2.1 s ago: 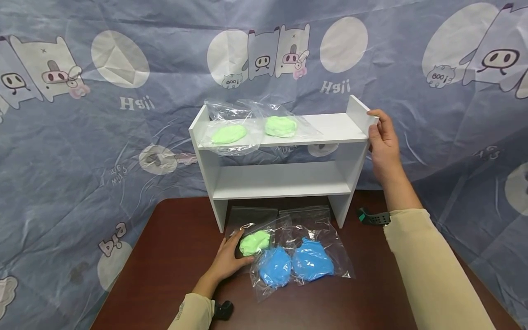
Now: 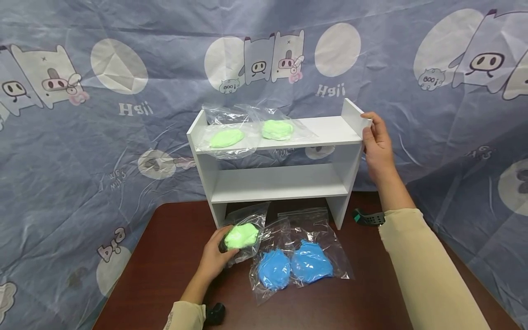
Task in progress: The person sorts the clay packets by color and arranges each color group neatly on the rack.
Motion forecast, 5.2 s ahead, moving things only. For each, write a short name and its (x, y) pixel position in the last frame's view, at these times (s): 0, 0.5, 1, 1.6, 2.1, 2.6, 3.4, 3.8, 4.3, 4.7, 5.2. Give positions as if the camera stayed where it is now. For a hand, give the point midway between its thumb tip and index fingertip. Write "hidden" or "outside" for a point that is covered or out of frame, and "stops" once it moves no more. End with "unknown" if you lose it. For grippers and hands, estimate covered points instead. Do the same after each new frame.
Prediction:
green clay in a clear zip bag: (242, 237) (242, 230) (245, 225) (245, 214) (241, 177) (243, 129) (280, 99) (297, 102) (310, 108) (319, 122) (324, 127)
left hand: (242, 238) (241, 232) (243, 228) (241, 216) (236, 180) (237, 137) (276, 104) (293, 105) (307, 108) (317, 118) (325, 122)

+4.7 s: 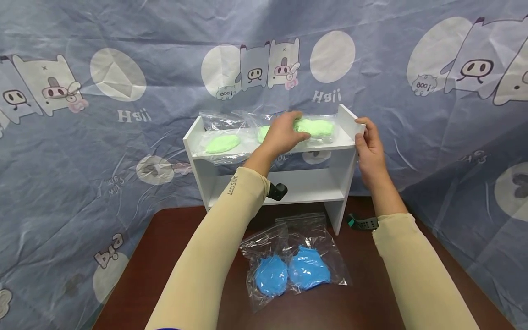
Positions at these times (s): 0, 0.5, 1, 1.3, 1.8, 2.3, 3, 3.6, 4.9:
left hand: (312, 124) (320, 127) (329, 122) (330, 116) (317, 111) (299, 111) (205, 112) (200, 125) (197, 133)

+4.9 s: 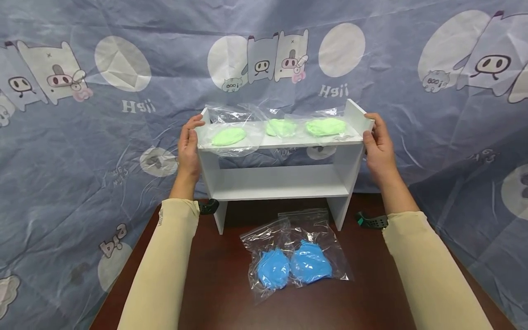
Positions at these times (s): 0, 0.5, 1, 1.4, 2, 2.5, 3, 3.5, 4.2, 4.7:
right hand: (371, 122) (375, 125) (371, 158) (370, 173) (361, 201) (354, 225) (351, 238) (349, 240) (346, 239) (340, 246)

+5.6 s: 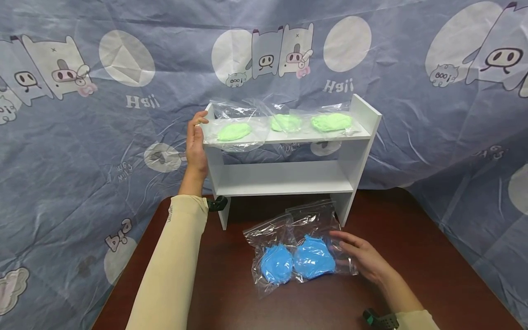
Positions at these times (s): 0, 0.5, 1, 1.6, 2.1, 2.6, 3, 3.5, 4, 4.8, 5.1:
large blue clay in a clear zip bag: (314, 258) (313, 257) (313, 258) (313, 259) (314, 260) (317, 259) (320, 259) (320, 253) (314, 244) (305, 216) (295, 202)
right hand: (340, 239) (337, 243) (333, 248) (330, 253) (331, 252) (335, 250) (339, 250) (341, 244) (339, 235) (332, 213) (322, 198)

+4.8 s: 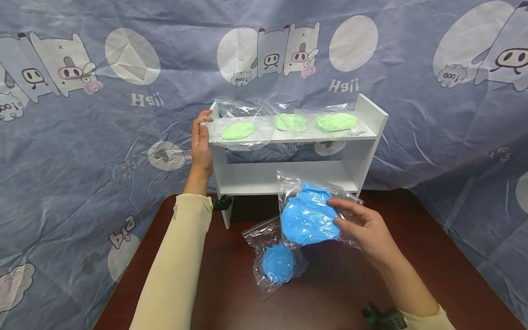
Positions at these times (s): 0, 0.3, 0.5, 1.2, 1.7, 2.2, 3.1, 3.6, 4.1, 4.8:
large blue clay in a clear zip bag: (309, 216) (299, 201) (291, 189) (271, 177) (261, 179) (253, 180) (246, 180) stops
right hand: (338, 213) (327, 199) (316, 187) (291, 172) (278, 172) (271, 173) (265, 176) (264, 176) (266, 175) (271, 174)

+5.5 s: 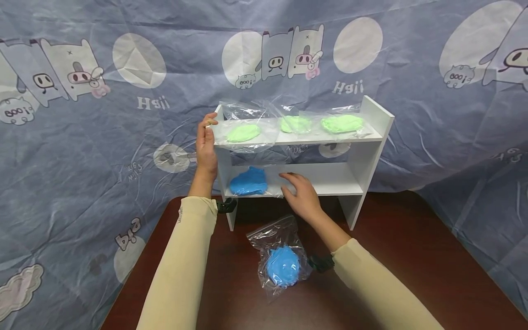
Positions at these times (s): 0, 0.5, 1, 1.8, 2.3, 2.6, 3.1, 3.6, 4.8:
right hand: (286, 181) (293, 193) (295, 207) (304, 229) (307, 236) (306, 239) (301, 244) (304, 248) (302, 250)

